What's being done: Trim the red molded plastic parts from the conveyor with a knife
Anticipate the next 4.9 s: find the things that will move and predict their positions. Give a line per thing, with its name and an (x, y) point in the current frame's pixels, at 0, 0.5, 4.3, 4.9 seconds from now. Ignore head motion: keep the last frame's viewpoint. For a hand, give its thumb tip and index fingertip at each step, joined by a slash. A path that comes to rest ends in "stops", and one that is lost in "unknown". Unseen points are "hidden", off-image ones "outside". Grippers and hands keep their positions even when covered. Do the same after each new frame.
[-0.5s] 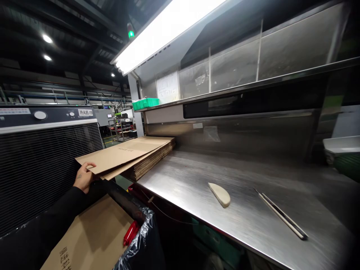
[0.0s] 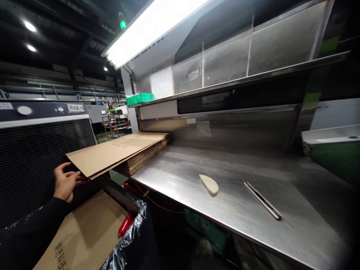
red molded plastic housing: hidden outside (198, 264) (188, 262)
printed brown cardboard sheet: (115, 151) (128, 153) stops
left hand: (79, 168)/(74, 164) outside/(179, 259) (193, 233)/(204, 231) (192, 248)/(197, 234)

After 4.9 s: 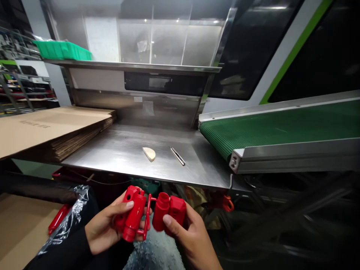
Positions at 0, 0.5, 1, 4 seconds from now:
red molded plastic housing: (131, 213) (130, 208) (132, 201) (125, 228)
red molded plastic housing: (169, 214) (177, 218) (200, 167) (194, 162)
slim trimming knife: (178, 156) (178, 156) (178, 156) (163, 145)
left hand: (134, 202)/(139, 191) (136, 201)/(140, 190) (139, 189)/(142, 183) (125, 204)/(134, 200)
right hand: (167, 215)/(165, 201) (174, 201)/(166, 197) (196, 156)/(201, 150) (163, 151)/(164, 147)

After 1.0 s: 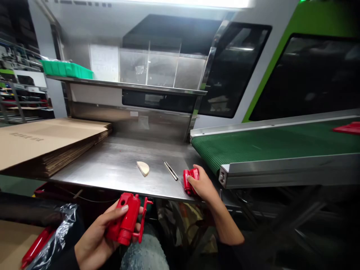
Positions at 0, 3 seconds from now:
red molded plastic housing: (124, 218) (114, 249)
red molded plastic housing: (191, 181) (184, 176)
slim trimming knife: (171, 171) (156, 159)
left hand: (131, 205)/(134, 198) (116, 222)/(125, 217)
right hand: (187, 170)/(191, 164) (155, 165)/(157, 160)

